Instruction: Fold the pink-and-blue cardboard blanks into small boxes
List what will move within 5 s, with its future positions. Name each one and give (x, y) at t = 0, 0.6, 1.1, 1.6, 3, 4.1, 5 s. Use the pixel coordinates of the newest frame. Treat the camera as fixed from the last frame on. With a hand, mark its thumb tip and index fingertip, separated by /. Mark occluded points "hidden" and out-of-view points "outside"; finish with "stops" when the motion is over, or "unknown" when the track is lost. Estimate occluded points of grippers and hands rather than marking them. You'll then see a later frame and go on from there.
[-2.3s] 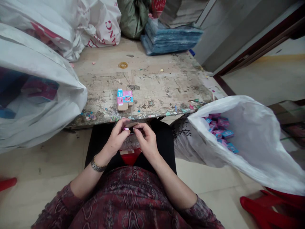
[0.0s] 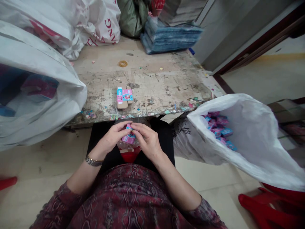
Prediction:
pink-and-blue cardboard box: (124, 96) (124, 96) (124, 96) (124, 96) (124, 96) (121, 100) (121, 106)
left hand: (132, 130)/(133, 122) (131, 123)/(133, 123) (130, 124)/(133, 123) (132, 124)/(137, 120) (128, 124)/(130, 123) (127, 122)/(128, 123) (116, 110)/(122, 110)
right hand: (134, 131)/(127, 127) (133, 130)/(129, 122) (132, 131)/(130, 120) (140, 130)/(135, 126) (125, 109)/(122, 102) (115, 115)/(120, 96) (119, 123)/(116, 118)

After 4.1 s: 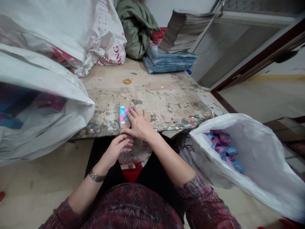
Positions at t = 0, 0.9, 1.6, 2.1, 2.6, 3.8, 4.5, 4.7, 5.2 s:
pink-and-blue cardboard box: (125, 115) (126, 123) (132, 134) (133, 137) (133, 139) (134, 141) (137, 144) stops
left hand: (131, 139)/(132, 139) (122, 127)/(127, 127) (130, 137)/(132, 141) (130, 138)/(131, 142) (128, 137)/(131, 133) (133, 139)/(135, 140) (138, 142)/(138, 142) (135, 140)/(137, 140) (127, 135)/(137, 134)
right hand: (119, 130)/(125, 112) (123, 140)/(121, 135) (136, 135)/(134, 130) (137, 135)/(136, 136) (137, 138)/(138, 140) (137, 141)/(138, 144) (141, 141)/(141, 145) (141, 141)/(139, 140) (139, 144)/(137, 138)

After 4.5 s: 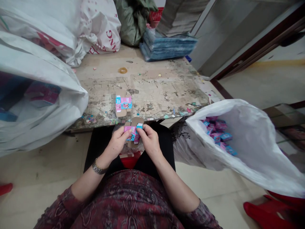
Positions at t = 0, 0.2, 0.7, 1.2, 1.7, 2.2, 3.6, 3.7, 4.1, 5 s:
pink-and-blue cardboard box: (132, 132) (133, 133) (131, 133) (131, 136) (133, 139) (131, 137) (134, 137) stops
left hand: (133, 130)/(134, 130) (130, 127)/(133, 128) (122, 123)/(133, 122) (128, 126)/(135, 126) (130, 130)/(136, 130) (131, 132)/(131, 128) (136, 138)/(135, 129) (137, 138)/(137, 130) (136, 137)/(137, 132) (137, 140)/(139, 133)
right hand: (137, 128)/(137, 133) (136, 129)/(135, 128) (134, 132)/(133, 126) (136, 136)/(133, 124) (136, 139)/(131, 125) (137, 132)/(131, 127) (135, 135)/(131, 131) (137, 135)/(132, 130) (137, 136)/(130, 130) (140, 133)/(134, 129)

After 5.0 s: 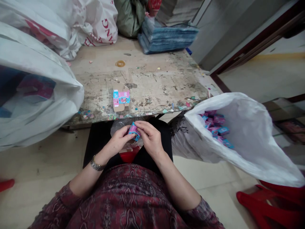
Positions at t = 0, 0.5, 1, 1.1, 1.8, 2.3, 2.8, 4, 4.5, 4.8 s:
pink-and-blue cardboard box: (133, 130) (133, 130) (127, 126) (125, 124) (133, 136) (133, 132) (132, 134) stops
left hand: (135, 134)/(137, 128) (133, 130)/(134, 126) (125, 123)/(125, 120) (123, 122)/(123, 119) (134, 134)/(135, 129) (133, 128)/(133, 126) (128, 123)/(134, 125) (130, 135)/(133, 131) (134, 136)/(135, 127) (135, 138)/(136, 126)
right hand: (138, 128)/(132, 124) (138, 128)/(134, 122) (134, 132)/(132, 122) (132, 135)/(132, 126) (141, 125)/(140, 118) (137, 129)/(139, 121) (136, 131)/(136, 125) (133, 135)/(126, 134) (134, 132)/(130, 129) (135, 132)/(131, 129)

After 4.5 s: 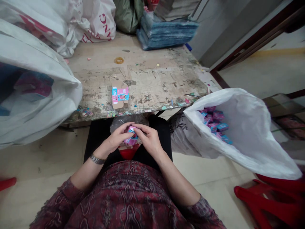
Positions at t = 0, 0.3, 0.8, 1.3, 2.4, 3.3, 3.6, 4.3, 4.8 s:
pink-and-blue cardboard box: (132, 132) (132, 132) (129, 131) (133, 130) (245, 130) hidden hidden hidden hidden
left hand: (133, 133)/(135, 123) (134, 134)/(136, 123) (132, 132)/(134, 121) (133, 126)/(135, 122) (139, 135)/(139, 132) (129, 128)/(130, 125) (127, 124)/(129, 122) (120, 116)/(121, 116) (113, 109)/(112, 108)
right hand: (134, 129)/(130, 126) (135, 129)/(131, 126) (133, 132)/(126, 126) (133, 132)/(130, 123) (233, 120)/(237, 114) (118, 107)/(116, 101) (118, 103)/(117, 104) (121, 107)/(117, 99) (118, 108)/(117, 99)

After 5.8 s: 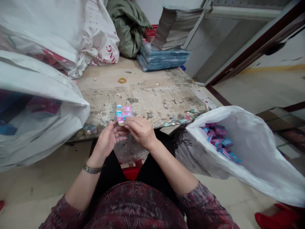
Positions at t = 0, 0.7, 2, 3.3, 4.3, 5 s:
pink-and-blue cardboard box: (124, 116) (129, 129) (133, 137) (135, 141) (136, 142) (135, 145)
left hand: (115, 121)/(122, 123) (127, 134)/(129, 138) (135, 143)/(134, 133) (133, 140)/(132, 145) (137, 141)/(137, 139) (130, 135)/(136, 137)
right hand: (126, 126)/(121, 125) (133, 129)/(131, 126) (137, 136)/(137, 138) (138, 140)/(141, 144) (140, 139)/(141, 136) (140, 139)/(140, 133)

